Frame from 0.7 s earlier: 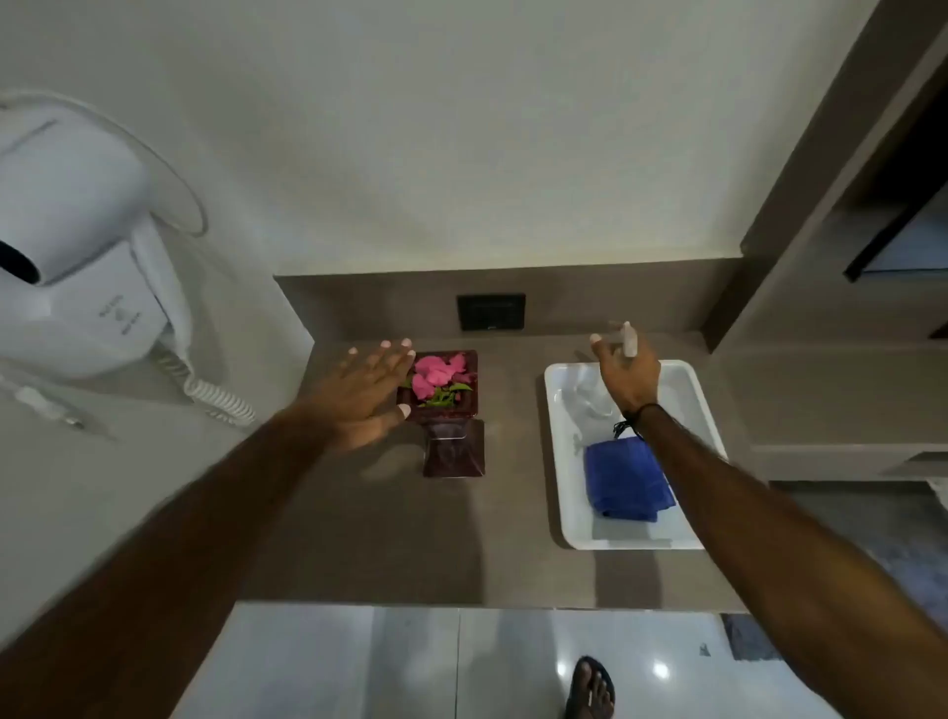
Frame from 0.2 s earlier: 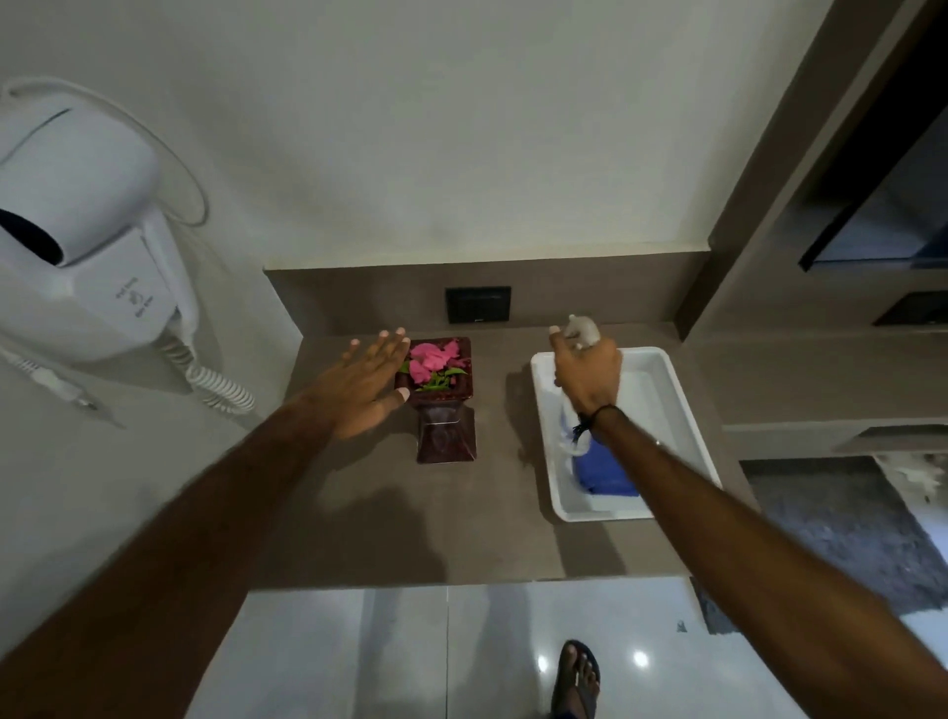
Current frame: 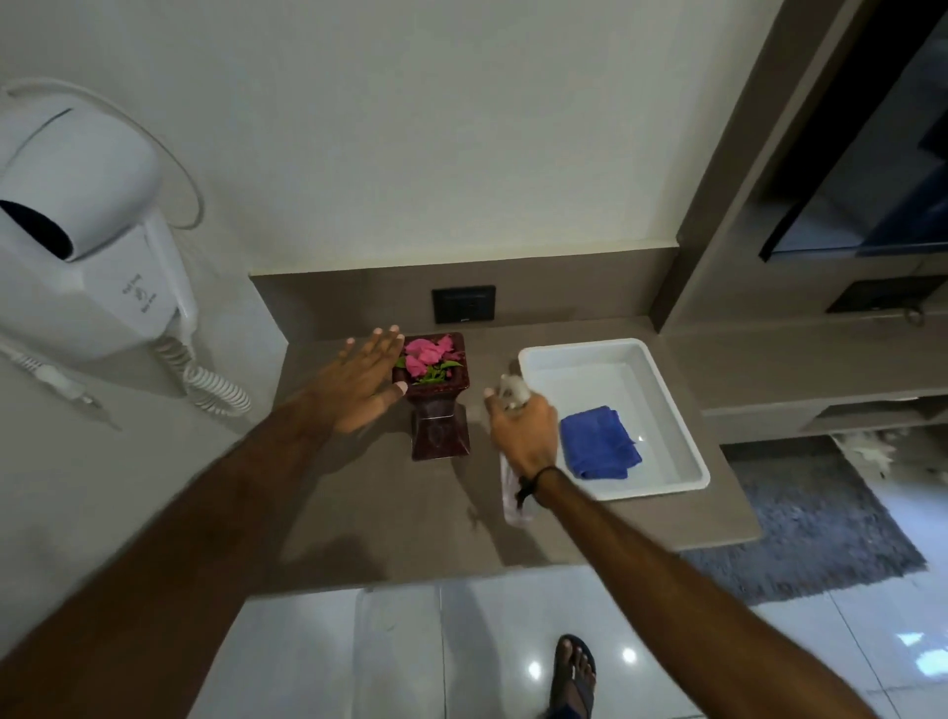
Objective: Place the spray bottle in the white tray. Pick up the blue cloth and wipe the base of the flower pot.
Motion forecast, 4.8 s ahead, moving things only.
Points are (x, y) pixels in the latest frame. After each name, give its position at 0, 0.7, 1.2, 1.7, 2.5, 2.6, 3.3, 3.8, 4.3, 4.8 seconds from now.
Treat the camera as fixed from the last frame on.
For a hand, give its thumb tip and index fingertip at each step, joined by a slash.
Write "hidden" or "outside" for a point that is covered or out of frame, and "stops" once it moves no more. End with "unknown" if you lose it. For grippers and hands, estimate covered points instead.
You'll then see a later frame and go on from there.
clear spray bottle: (512, 467) (563, 412) (576, 365) (587, 363) stops
blue cloth: (598, 443) (598, 443) (598, 443) (589, 443) (502, 416) (477, 422) (445, 444) (445, 445) (420, 411) (436, 440)
right hand: (487, 388)/(495, 405) (565, 337)/(561, 358) (580, 316)/(584, 322) (586, 445)/(620, 429) (501, 419)/(514, 422) (471, 424)/(487, 425) (426, 442)/(446, 439) (431, 451)/(440, 442) (406, 407)/(423, 405) (437, 434)/(433, 437)

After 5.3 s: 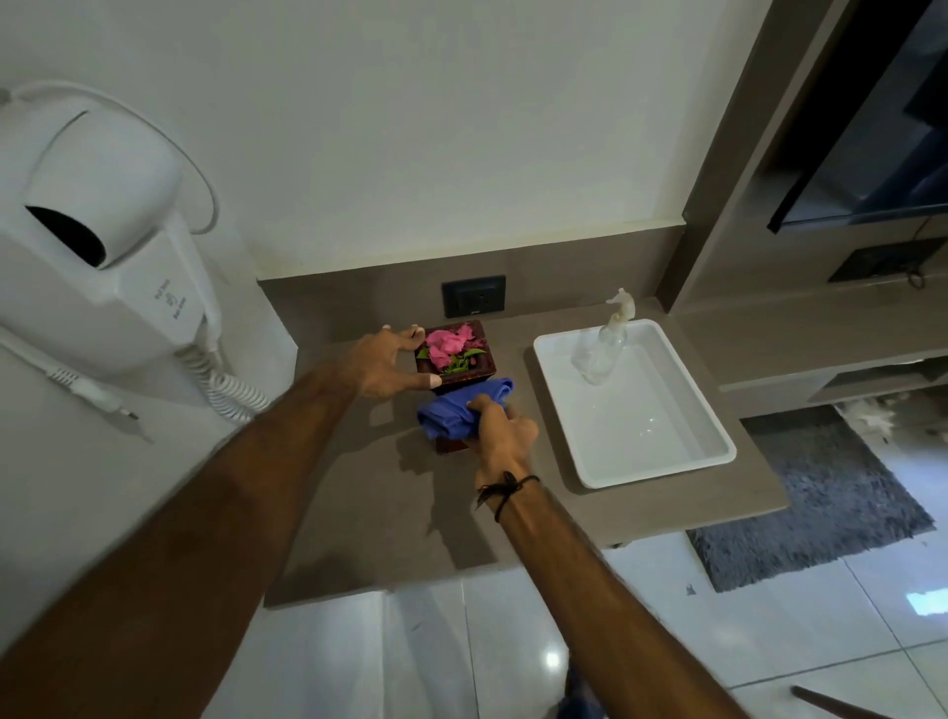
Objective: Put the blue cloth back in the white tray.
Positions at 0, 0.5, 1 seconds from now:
blue cloth: (461, 409) (566, 393) (628, 421)
left hand: (438, 381)/(422, 332) (540, 355)/(529, 330) (613, 424)/(596, 418)
right hand: (468, 411)/(472, 412) (587, 400)/(578, 380) (642, 420)/(656, 411)

